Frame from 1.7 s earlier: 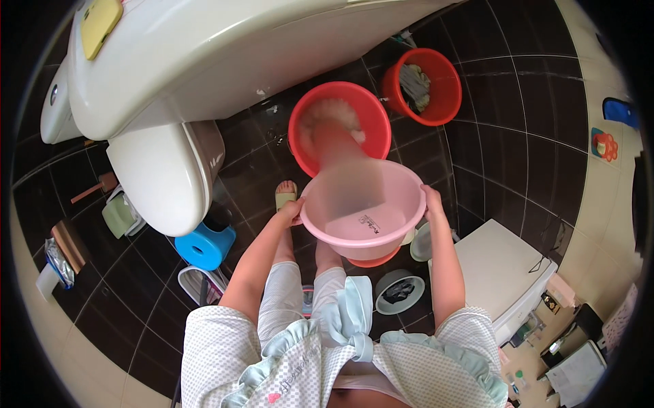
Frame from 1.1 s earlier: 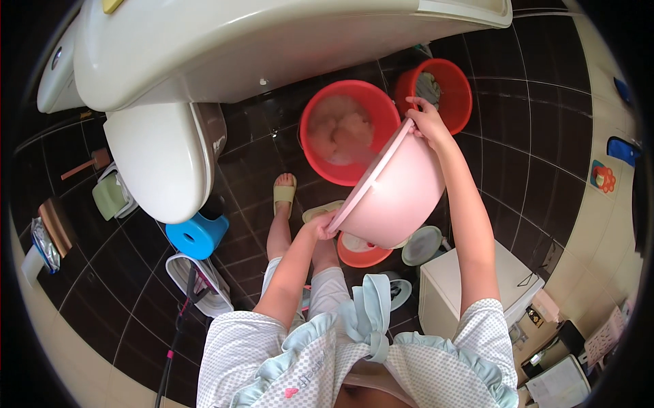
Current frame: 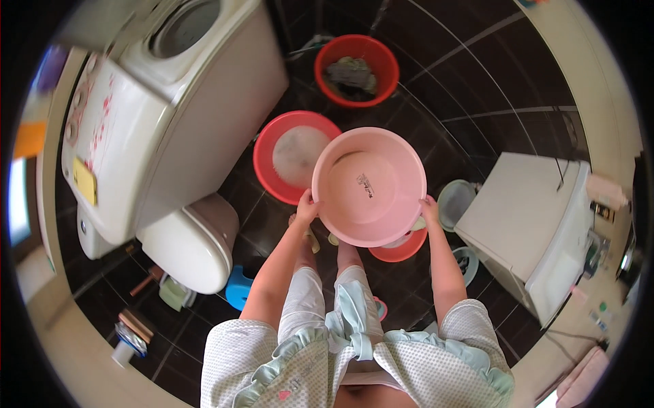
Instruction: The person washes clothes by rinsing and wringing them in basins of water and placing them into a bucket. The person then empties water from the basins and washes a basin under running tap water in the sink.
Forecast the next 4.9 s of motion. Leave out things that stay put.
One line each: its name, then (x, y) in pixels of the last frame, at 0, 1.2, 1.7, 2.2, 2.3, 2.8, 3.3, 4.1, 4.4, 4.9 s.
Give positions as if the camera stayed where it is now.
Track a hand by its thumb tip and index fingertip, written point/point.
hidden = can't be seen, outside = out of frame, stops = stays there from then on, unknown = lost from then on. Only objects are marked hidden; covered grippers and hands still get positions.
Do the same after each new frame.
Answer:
pink plastic basin: (369, 187) (397, 140) (394, 134) (391, 139) stops
orange-red basin with soapy clothes: (400, 244) (400, 244) (400, 244) (385, 235) (379, 236) (382, 236) (375, 254) (377, 268) stops
light green plastic basin: (456, 205) (456, 205) (456, 205) (456, 205) (456, 205) (456, 205) (456, 205) (448, 200) (443, 198) (430, 198)
left hand: (318, 202)/(314, 193) (357, 141)/(356, 132) (348, 131)/(337, 120) (359, 207)/(360, 198) (364, 211)/(368, 200) (372, 212)/(378, 201) (364, 235)/(369, 226) (410, 195)/(409, 192) (411, 195)/(409, 191) (405, 186)/(405, 174)
right hand: (413, 199)/(415, 194) (404, 170)/(412, 168) (399, 162)/(408, 162) (364, 246)/(368, 253) (362, 255)/(364, 265) (363, 262)/(363, 269) (358, 282)/(361, 287) (430, 214)/(428, 216) (428, 212)/(427, 219) (403, 206)/(404, 214)

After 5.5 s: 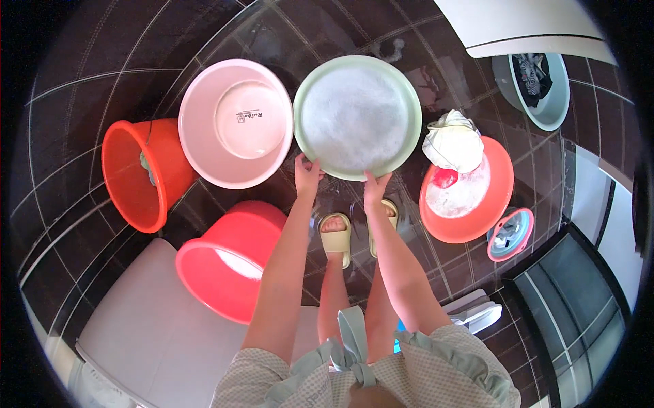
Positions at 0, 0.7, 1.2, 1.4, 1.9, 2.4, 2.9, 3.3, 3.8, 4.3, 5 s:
light green plastic basin: (357, 117) (348, 118) (341, 134) (340, 160) (318, 304) (281, 351) (275, 334) (287, 333) (274, 336) (235, 353) (263, 331)
left hand: (315, 161)/(302, 155) (301, 153)/(291, 143) (297, 170)/(291, 154) (289, 195)/(283, 176) (281, 317)/(268, 298) (281, 344)/(285, 336) (290, 331)/(297, 328) (302, 326)/(309, 324) (299, 325)/(304, 327) (304, 320)/(307, 328) (297, 329)/(309, 325)
right hand: (364, 170)/(382, 163) (406, 114)/(410, 111) (407, 128)/(410, 137) (416, 148)/(419, 160) (427, 231)/(450, 245) (337, 290)/(372, 302) (285, 289)/(300, 291) (279, 293)/(290, 296) (223, 302)/(228, 310) (164, 348)/(165, 349) (213, 312)/(217, 307)

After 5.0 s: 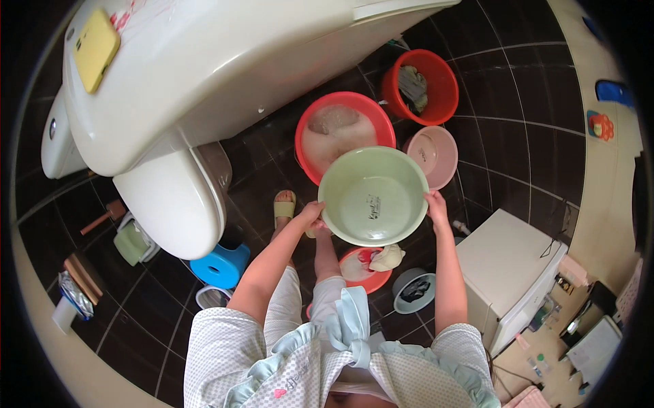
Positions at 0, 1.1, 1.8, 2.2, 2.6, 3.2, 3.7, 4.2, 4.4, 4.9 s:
light green plastic basin: (373, 197) (514, 310) (526, 330) (531, 321) (529, 317) (525, 312) (526, 310) (520, 309) (519, 305) (516, 300)
left hand: (326, 203)/(329, 211) (512, 292)/(515, 285) (543, 315)/(542, 310) (550, 304)/(546, 299) (544, 301)/(541, 296) (535, 301)/(532, 297) (533, 298)/(532, 294) (524, 295)/(524, 293) (522, 294)/(522, 293) (518, 291)/(517, 288)
right hand: (424, 193)/(423, 195) (500, 339)/(503, 333) (504, 356)/(503, 350) (510, 349)/(507, 344) (510, 341)/(508, 338) (510, 336)/(509, 332) (510, 335)/(508, 333) (543, 319)/(553, 316) (549, 311)/(557, 306) (549, 315)/(553, 313)

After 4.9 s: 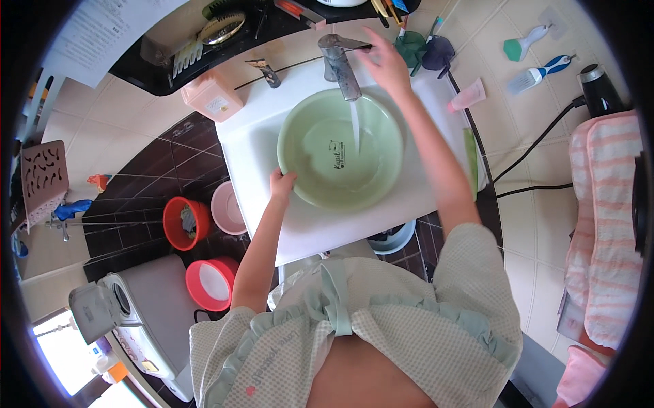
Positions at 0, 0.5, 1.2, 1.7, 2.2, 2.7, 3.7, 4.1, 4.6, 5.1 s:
light green plastic basin: (340, 150) (360, 147) (361, 146) (356, 146) (343, 149) (382, 147) (392, 144) (357, 147) (346, 149) (345, 150)
left hand: (297, 173)/(297, 170) (313, 177)/(312, 174) (321, 179)/(319, 175) (316, 179)/(315, 174) (299, 179)/(299, 175) (358, 170)/(348, 164) (343, 154)/(339, 151) (312, 173)/(311, 168) (301, 180)/(301, 177) (299, 181)/(298, 176)
right hand: (373, 58)/(373, 44) (343, 140)/(345, 122) (347, 176)/(333, 163) (370, 157)/(368, 138) (397, 152)/(404, 134) (414, 146)/(415, 116) (442, 124)/(445, 107) (390, 138)/(385, 121) (330, 183)/(317, 169) (326, 170)/(312, 156)

